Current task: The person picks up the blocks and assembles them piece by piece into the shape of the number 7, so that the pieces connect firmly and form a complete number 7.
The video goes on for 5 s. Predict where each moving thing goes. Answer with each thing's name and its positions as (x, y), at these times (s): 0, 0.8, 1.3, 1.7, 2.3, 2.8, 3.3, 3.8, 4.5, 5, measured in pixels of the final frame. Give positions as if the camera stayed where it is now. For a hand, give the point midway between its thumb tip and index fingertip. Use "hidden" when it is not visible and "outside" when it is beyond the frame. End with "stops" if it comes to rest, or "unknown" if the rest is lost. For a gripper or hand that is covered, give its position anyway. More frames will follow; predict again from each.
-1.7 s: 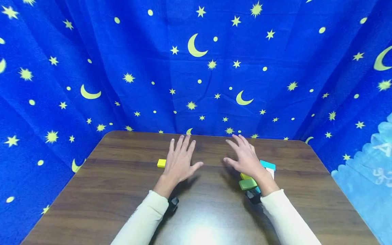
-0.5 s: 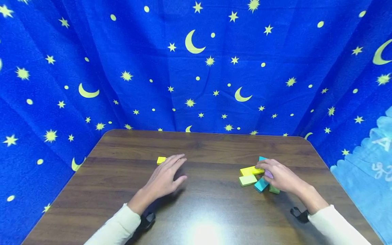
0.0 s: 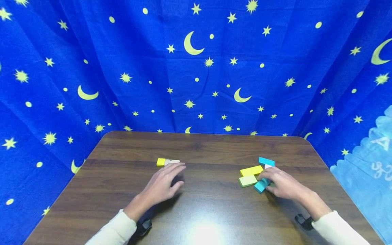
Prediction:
left hand: (183, 175) (185, 178) (187, 181) (196, 184) (226, 184) (242, 182) (245, 184) (246, 189) stops

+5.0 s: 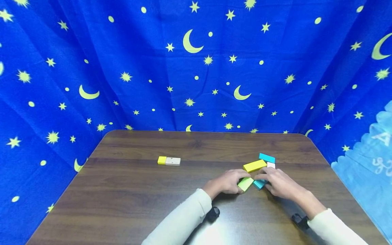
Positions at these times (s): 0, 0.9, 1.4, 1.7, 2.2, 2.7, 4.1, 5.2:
light green rectangular block: (246, 184) (242, 183) (232, 183) (226, 183) (219, 188) (210, 198) (204, 197) (202, 202)
left hand: (246, 185) (242, 185) (232, 183) (226, 183) (218, 188) (209, 198) (203, 198) (202, 202)

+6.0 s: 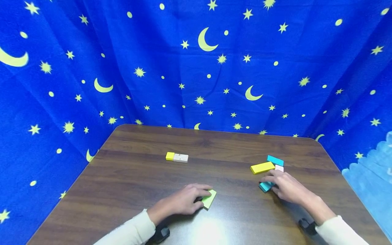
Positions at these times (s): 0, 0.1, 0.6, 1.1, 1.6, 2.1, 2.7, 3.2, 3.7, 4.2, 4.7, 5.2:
teal rectangular block: (267, 185) (266, 185) (261, 178) (254, 169) (241, 169) (229, 170) (223, 171) (222, 172) (220, 175) (218, 178) (217, 181) (216, 183)
right hand: (265, 184) (264, 185) (260, 178) (253, 168) (239, 167) (227, 169) (222, 170) (221, 171) (218, 174) (217, 178) (217, 180) (216, 182)

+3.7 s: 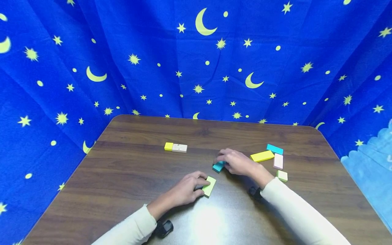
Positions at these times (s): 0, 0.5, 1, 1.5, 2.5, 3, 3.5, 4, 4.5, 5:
teal rectangular block: (219, 165) (218, 169) (216, 172) stops
right hand: (218, 165) (216, 168) (216, 171) (215, 173) (214, 172) (216, 171) (215, 173) (216, 173) (215, 176) (213, 177)

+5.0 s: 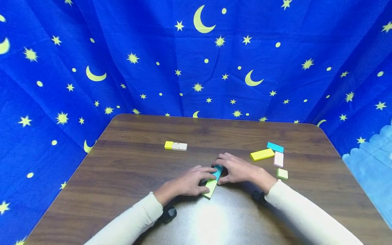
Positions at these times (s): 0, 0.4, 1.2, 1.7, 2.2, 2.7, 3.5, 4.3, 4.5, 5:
pale pink rectangular block: (279, 159) (279, 159) (279, 159) (278, 161) (278, 162) (281, 163) (273, 148) (236, 148) (229, 154) (225, 158)
right hand: (213, 175) (232, 163) (278, 155) (278, 161) (276, 163) (280, 163) (273, 149) (237, 148) (230, 152) (223, 157)

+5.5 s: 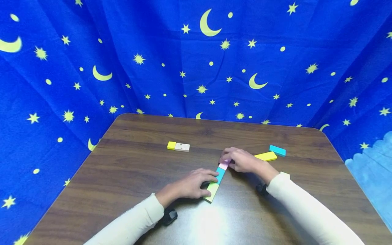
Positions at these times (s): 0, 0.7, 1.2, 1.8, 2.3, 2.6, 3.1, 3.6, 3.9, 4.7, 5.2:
light green rectangular block: (211, 192) (212, 191) (210, 194) (209, 195) (209, 195) (209, 196) (209, 196) (208, 198) stops
teal rectangular block: (219, 175) (220, 175) (217, 178) (217, 179) (216, 179) (217, 179) (217, 180) (216, 181) stops
long yellow block: (265, 157) (265, 157) (265, 157) (265, 157) (265, 157) (265, 157) (263, 157) (261, 157) (259, 157) (250, 155) (240, 152)
right hand: (223, 164) (223, 164) (221, 166) (221, 167) (219, 170) (219, 170) (238, 155) (259, 158) (256, 158) (249, 155) (239, 151)

